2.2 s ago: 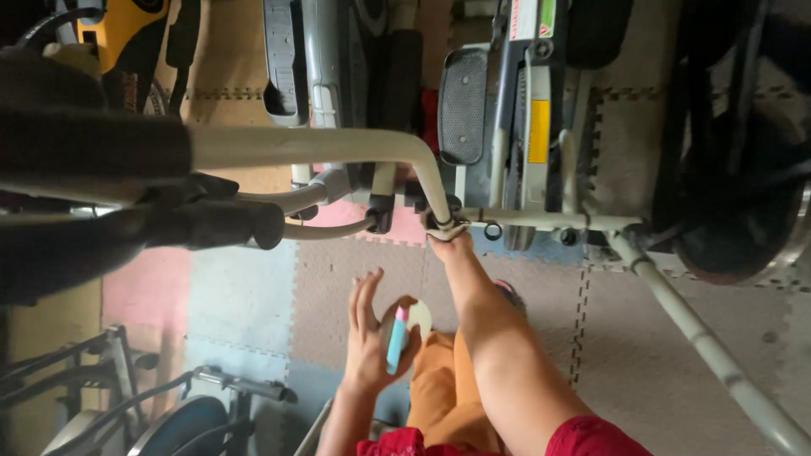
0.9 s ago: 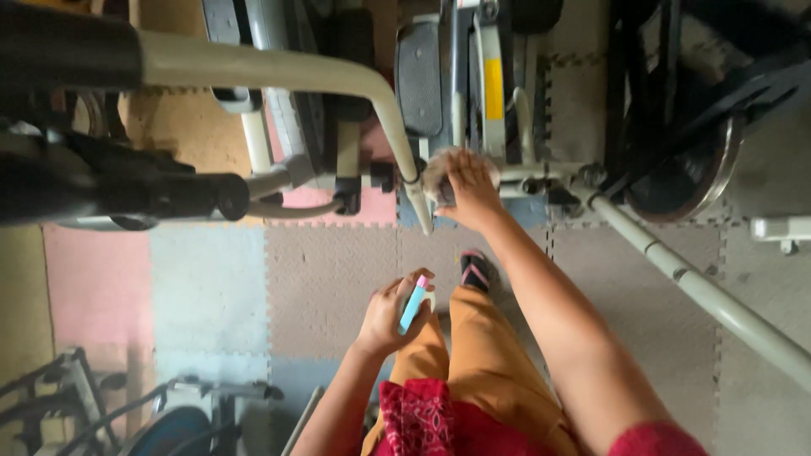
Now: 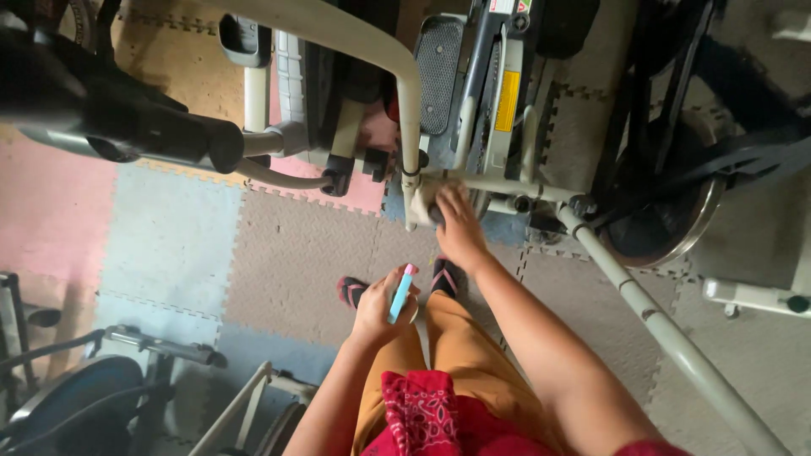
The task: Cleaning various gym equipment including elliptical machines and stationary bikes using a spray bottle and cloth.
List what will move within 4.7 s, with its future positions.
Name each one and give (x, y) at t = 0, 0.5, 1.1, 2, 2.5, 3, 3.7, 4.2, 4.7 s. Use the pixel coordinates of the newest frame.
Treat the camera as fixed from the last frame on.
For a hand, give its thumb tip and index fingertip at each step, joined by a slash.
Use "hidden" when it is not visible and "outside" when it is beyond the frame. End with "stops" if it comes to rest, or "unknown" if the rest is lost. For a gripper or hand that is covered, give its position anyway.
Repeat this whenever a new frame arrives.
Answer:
white spray bottle with blue and pink nozzle: (402, 296) (410, 305) (395, 319) (395, 393) (390, 391) (387, 384) (395, 378) (445, 370) (527, 349)
white and dark cleaning cloth: (433, 199) (407, 268) (442, 153) (456, 199) (438, 252) (442, 247) (425, 258) (459, 326) (570, 273)
left hand: (410, 299)/(412, 270) (417, 312)/(402, 291) (408, 319)/(392, 295) (405, 389)/(391, 370) (404, 387)/(387, 371) (401, 382)/(383, 366) (413, 377)/(400, 349) (462, 373)/(452, 351) (548, 346)/(540, 313)
right hand: (442, 222)/(441, 194) (424, 270)/(399, 253) (425, 167)/(420, 142) (441, 215)/(431, 196) (437, 265)/(427, 254) (437, 252)/(428, 241) (427, 258)/(413, 244) (476, 345)/(461, 317) (582, 293)/(579, 278)

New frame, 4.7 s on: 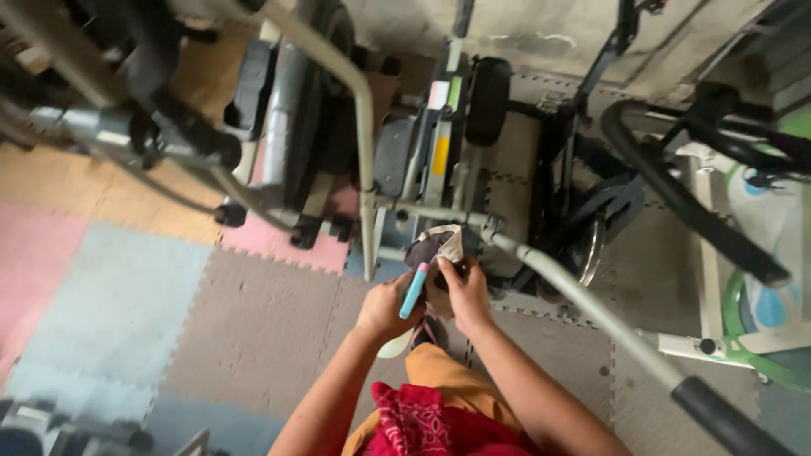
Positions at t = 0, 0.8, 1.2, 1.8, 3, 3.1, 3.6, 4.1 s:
white spray bottle with blue and pink nozzle: (407, 309) (408, 195) (431, 182) (466, 218) (571, 250) (574, 248) (585, 233) (592, 235)
white and dark cleaning cloth: (435, 251) (479, 201) (701, 188) (579, 237) outside outside (809, 328) (750, 335)
left hand: (422, 305)/(416, 281) (416, 198)/(435, 171) (445, 189)/(461, 179) (475, 223)/(496, 213) (587, 267)/(609, 272) (593, 263)/(616, 267) (604, 247)/(633, 257) (602, 248)/(631, 253)
right hand: (440, 261)/(444, 257) (510, 215)/(502, 211) (653, 211)/(714, 187) (554, 230)/(566, 221) outside (791, 340)/outside (789, 306)/(808, 302) (678, 315)/(720, 300)

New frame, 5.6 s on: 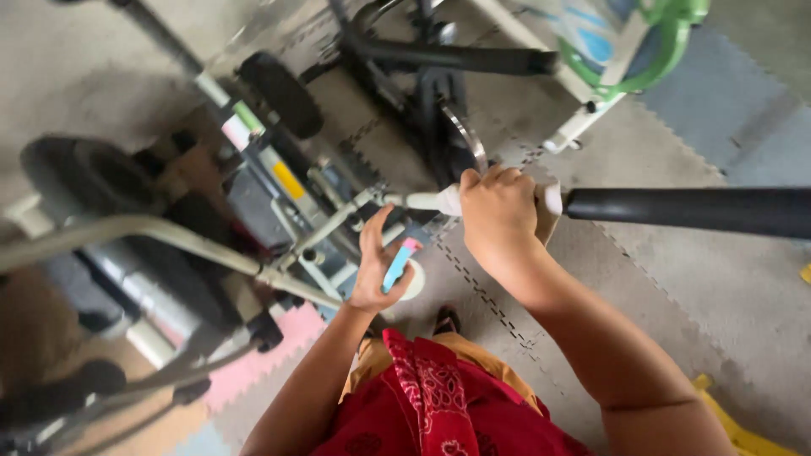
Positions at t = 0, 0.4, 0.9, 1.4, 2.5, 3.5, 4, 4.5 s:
white spray bottle with blue and pink nozzle: (403, 271) (356, 297) (328, 322) (315, 307) (287, 264) (299, 247) (308, 236) (318, 230)
white and dark cleaning cloth: (507, 203) (434, 203) (408, 190) (340, 270) (334, 210) (326, 195) (406, 236) (384, 213)
left hand: (408, 267)/(414, 247) (360, 291)/(359, 270) (329, 316)/(325, 296) (330, 302)/(324, 281) (292, 252)/(286, 230) (302, 239)/(293, 223) (321, 228)/(306, 213) (327, 216)/(315, 211)
right hand: (484, 207)/(483, 189) (433, 191)/(414, 173) (415, 190)/(400, 180) (333, 263)/(334, 264) (323, 219)/(320, 194) (319, 194)/(320, 194) (403, 240)/(400, 223) (394, 228)/(376, 213)

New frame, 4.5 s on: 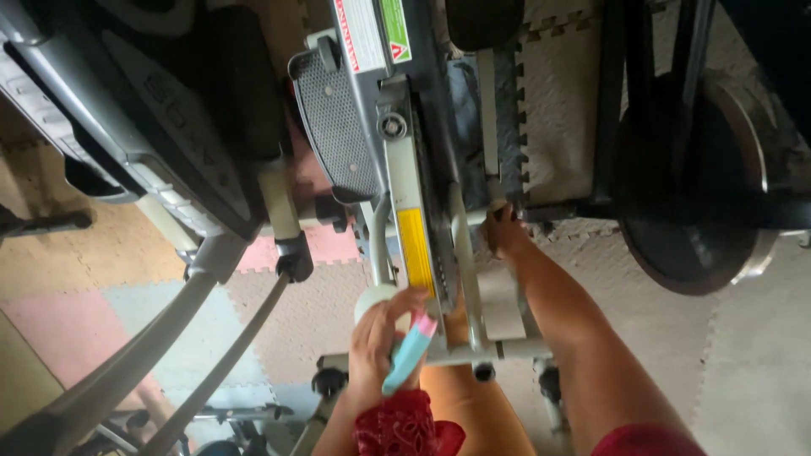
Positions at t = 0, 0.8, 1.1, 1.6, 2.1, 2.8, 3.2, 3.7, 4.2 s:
white spray bottle with blue and pink nozzle: (398, 339) (376, 325) (348, 363) (309, 370) (307, 370) (298, 368) (313, 360) (300, 362) (304, 367)
white and dark cleaning cloth: (497, 220) (507, 247) (512, 242) (420, 194) (395, 166) (407, 129) (413, 176) (380, 235) (384, 166)
left hand: (425, 318)/(412, 302) (402, 321)/(399, 290) (373, 358)/(378, 323) (323, 361)/(330, 328) (324, 356)/(325, 321) (322, 356)/(325, 323) (330, 355)/(336, 326) (314, 355)/(322, 325) (322, 357)/(326, 328)
right hand: (494, 247)/(488, 211) (502, 260)/(510, 255) (498, 250)/(505, 246) (402, 216)/(419, 192) (376, 193)/(387, 149) (388, 154)/(382, 112) (384, 204)/(390, 172) (359, 268)/(352, 236) (362, 201)/(366, 176)

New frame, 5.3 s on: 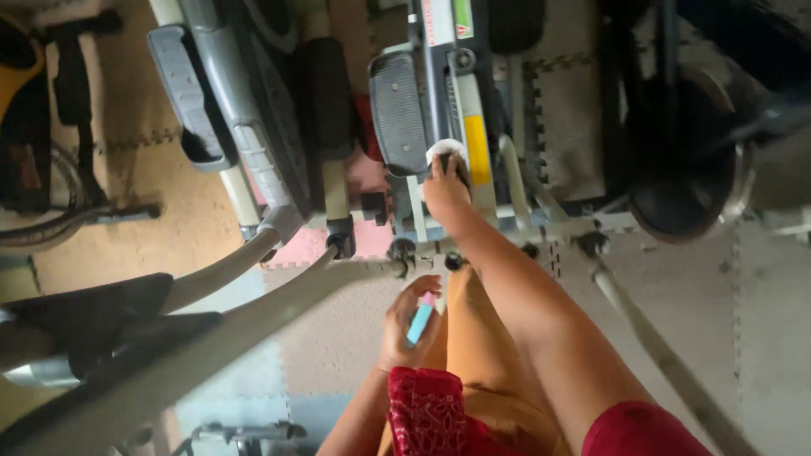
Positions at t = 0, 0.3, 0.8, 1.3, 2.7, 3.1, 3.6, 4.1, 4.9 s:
white spray bottle with blue and pink nozzle: (422, 318) (410, 315) (439, 330) (449, 359) outside outside outside outside outside
white and dark cleaning cloth: (447, 161) (455, 179) (468, 294) (524, 414) outside outside outside outside outside
left hand: (430, 307)/(434, 286) (416, 306)/(423, 279) (446, 338)/(451, 305) (486, 356)/(498, 344) outside outside outside outside outside
right hand: (431, 189)/(434, 183) (449, 210)/(441, 196) (498, 280)/(477, 276) (528, 414)/(547, 395) outside outside outside outside outside

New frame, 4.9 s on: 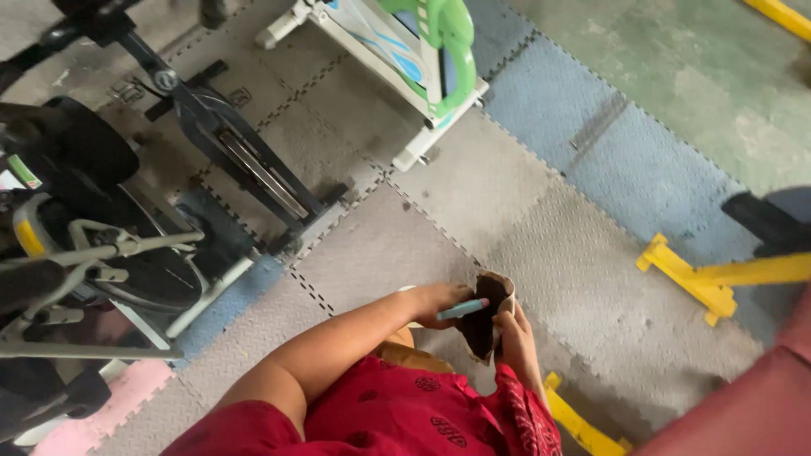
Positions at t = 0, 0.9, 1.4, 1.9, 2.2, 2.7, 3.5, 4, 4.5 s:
white spray bottle with blue and pink nozzle: (446, 308) (229, 175) (65, 84) (58, 99) (35, 87) (49, 83) (64, 89) (84, 80) (100, 40)
white and dark cleaning cloth: (487, 312) (307, 125) (176, 2) outside outside (190, 16) (238, 16) outside outside
left hand: (457, 323)/(492, 301) (243, 158)/(237, 141) (54, 71)/(16, 44) (30, 75)/outside (37, 80)/outside (57, 75)/(17, 82) (63, 70)/(30, 79) (59, 55)/(12, 59) (105, 23)/outside
right hand: (501, 315)/(497, 293) (332, 137)/(327, 120) outside/(179, 2) outside outside (180, 9)/(190, 21) (196, 9)/(223, 16) (212, 6)/outside outside

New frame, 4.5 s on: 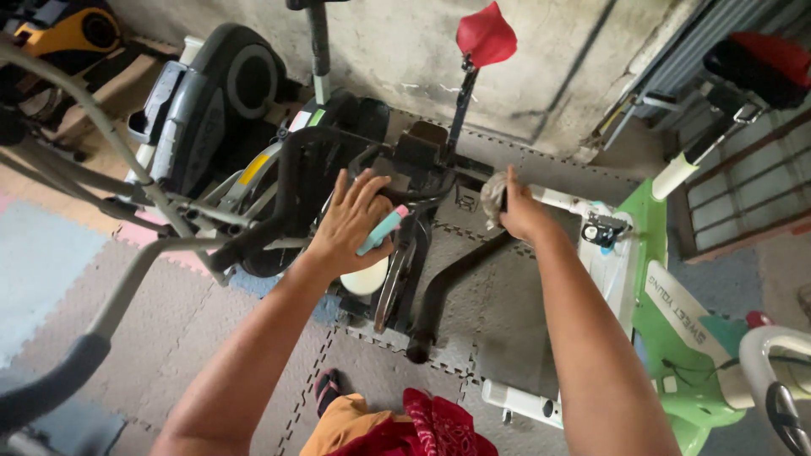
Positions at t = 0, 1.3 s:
white spray bottle with blue and pink nozzle: (373, 251) (395, 223)
white and dark cleaning cloth: (495, 199) (478, 184)
left hand: (391, 243)/(386, 206) (417, 224)/(404, 204)
right hand: (498, 218)/(515, 164) (471, 198)/(480, 187)

